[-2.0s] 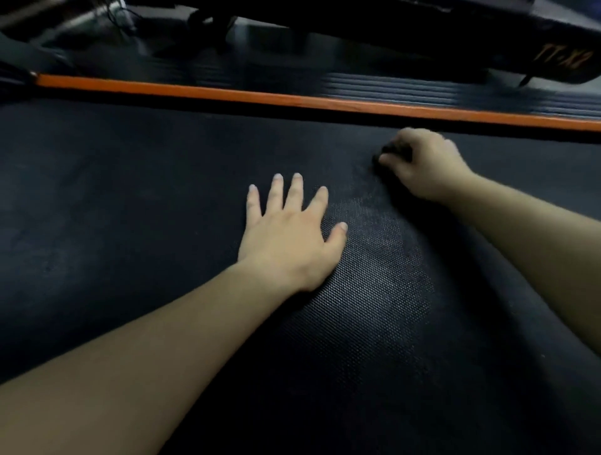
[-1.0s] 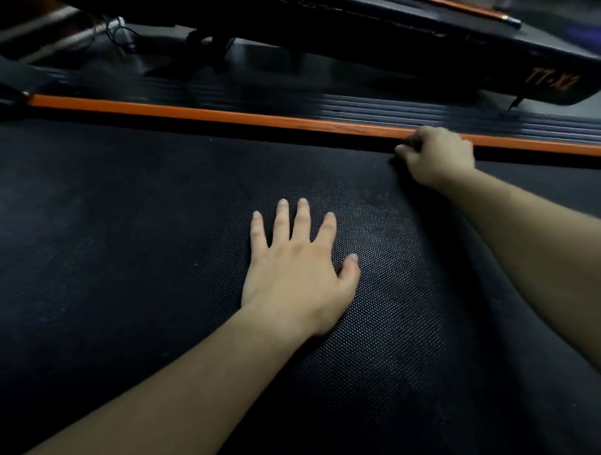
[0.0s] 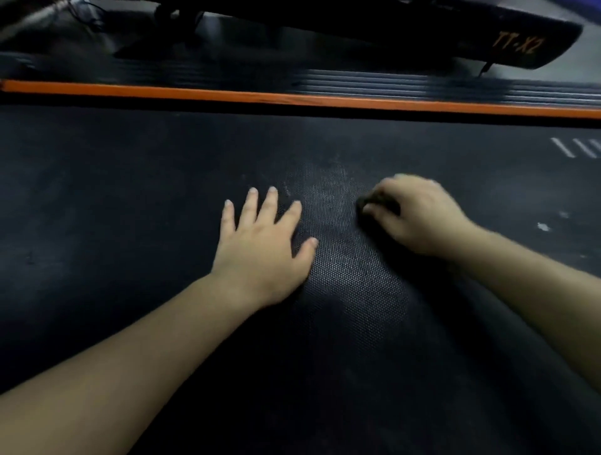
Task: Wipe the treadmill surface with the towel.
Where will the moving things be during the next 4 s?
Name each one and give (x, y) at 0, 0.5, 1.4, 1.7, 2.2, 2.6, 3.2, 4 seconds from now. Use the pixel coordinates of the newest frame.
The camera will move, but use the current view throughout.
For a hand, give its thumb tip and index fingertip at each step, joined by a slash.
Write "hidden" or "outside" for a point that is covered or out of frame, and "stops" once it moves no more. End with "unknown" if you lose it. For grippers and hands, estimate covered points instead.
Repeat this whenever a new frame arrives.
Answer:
small dark towel: (377, 203) (415, 242) (470, 366) (479, 440) (515, 369) (492, 266) (453, 231) (392, 131)
left hand: (312, 233)/(296, 193) (343, 302)/(321, 243) (339, 302)/(313, 247) (338, 301)/(312, 247) (400, 297)/(373, 250) (401, 284)/(375, 238) (397, 222)/(373, 186) (396, 197)/(371, 167)
right hand: (365, 209)/(374, 205) (400, 246)/(406, 240) (452, 384)/(449, 361) outside/(450, 423) (498, 380)/(487, 357) (475, 270)/(470, 258) (442, 240)/(433, 230) (379, 133)/(384, 132)

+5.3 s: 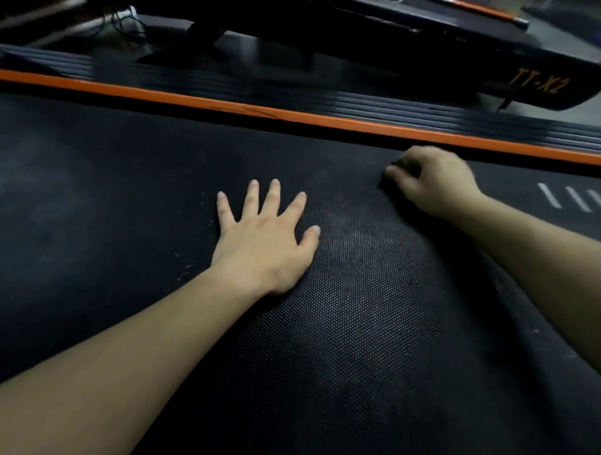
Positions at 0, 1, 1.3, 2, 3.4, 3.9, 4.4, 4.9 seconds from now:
small dark towel: (404, 167) (402, 250) (434, 266) outside (542, 363) (486, 271) (470, 287) (461, 239)
left hand: (315, 225)/(303, 188) (314, 226)/(300, 190) (314, 229)/(301, 193) (339, 365)/(330, 298) (393, 350)/(373, 292) (400, 353)/(375, 287) (391, 307)/(359, 243) (405, 268)/(380, 222)
right hand: (386, 170)/(396, 171) (383, 251)/(391, 249) (415, 264)/(430, 267) outside (519, 368)/(513, 354) (469, 273)/(478, 269) (449, 288)/(460, 279) (438, 247)/(443, 237)

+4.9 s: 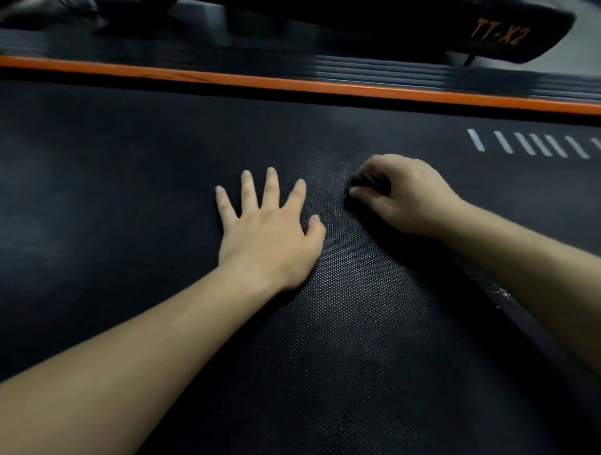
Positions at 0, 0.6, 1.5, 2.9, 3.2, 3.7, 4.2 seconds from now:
small dark towel: (372, 183) (368, 105) (374, 119) (433, 239) (440, 350) outside (556, 363)
left hand: (316, 213)/(300, 174) (317, 212)/(301, 170) (316, 210)/(299, 169) (314, 214)/(298, 175) (346, 261)/(330, 213) (366, 316)/(349, 256) (365, 313)/(347, 256)
right hand: (350, 192)/(358, 184) (354, 107)/(364, 108) (358, 122)/(370, 126) (414, 246)/(422, 242) (420, 361)/(419, 346) outside (529, 382)/(508, 357)

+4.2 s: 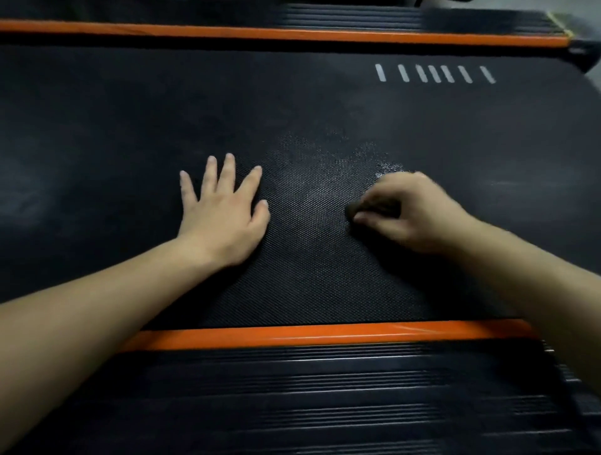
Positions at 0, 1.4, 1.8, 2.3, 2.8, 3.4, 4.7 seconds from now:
small dark towel: (374, 208) (364, 144) (346, 125) (364, 96) (362, 47) (325, 61) (397, 121)
left hand: (263, 199)/(255, 164) (317, 157)/(306, 126) (318, 151)/(306, 123) (335, 129)/(319, 103) (337, 126)/(321, 96) (338, 124)/(319, 93) (337, 129)/(319, 102)
right hand: (351, 218)/(354, 215) (346, 144)/(356, 142) (328, 125)/(336, 123) (349, 103)/(356, 100) (351, 49)/(357, 52) (315, 57)/(323, 58) (385, 121)/(394, 124)

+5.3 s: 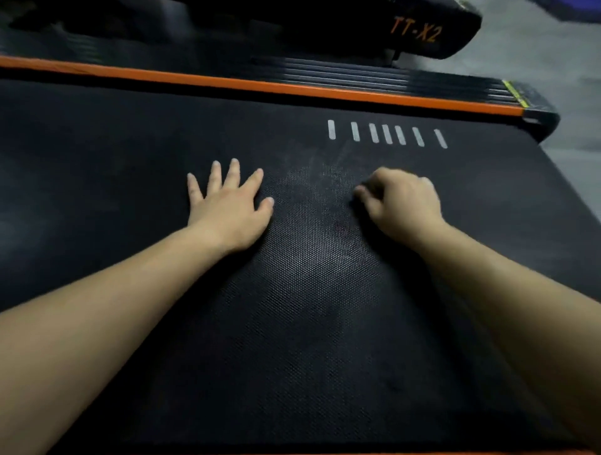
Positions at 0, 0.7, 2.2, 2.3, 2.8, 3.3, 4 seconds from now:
small dark towel: (371, 190) (349, 347) (443, 247) (434, 276) (407, 250) (396, 188) (378, 152)
left hand: (272, 198)/(260, 168) (293, 262)/(282, 217) (333, 262)/(323, 223) (333, 264)/(325, 224) (341, 219)/(330, 186) (343, 218)/(333, 183) (358, 190)/(342, 162)
right hand: (355, 187)/(368, 193) (334, 361)/(341, 346) (425, 247)/(426, 243) (414, 281)/(415, 272) (390, 257)/(394, 250) (381, 190)/(387, 185) (366, 154)/(375, 155)

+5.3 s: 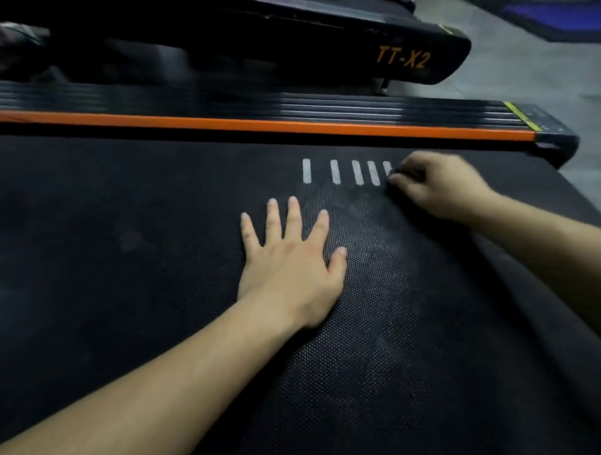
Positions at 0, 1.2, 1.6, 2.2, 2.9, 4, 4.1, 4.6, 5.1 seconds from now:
small dark towel: (408, 174) (458, 397) outside outside outside (516, 256) (518, 270) (481, 189) (461, 145)
left hand: (340, 243)/(322, 203) (348, 269)/(329, 226) (414, 429)/(377, 328) (398, 409)/(376, 328) (436, 425)/(394, 338) (448, 287)/(427, 240) (442, 273)/(426, 233) (453, 263)/(427, 224) (462, 246)/(432, 209)
right hand: (392, 177)/(404, 173) (444, 415)/(447, 399) outside outside outside (492, 258)/(501, 253) (495, 281)/(504, 275) (462, 195)/(466, 191) (445, 147)/(451, 148)

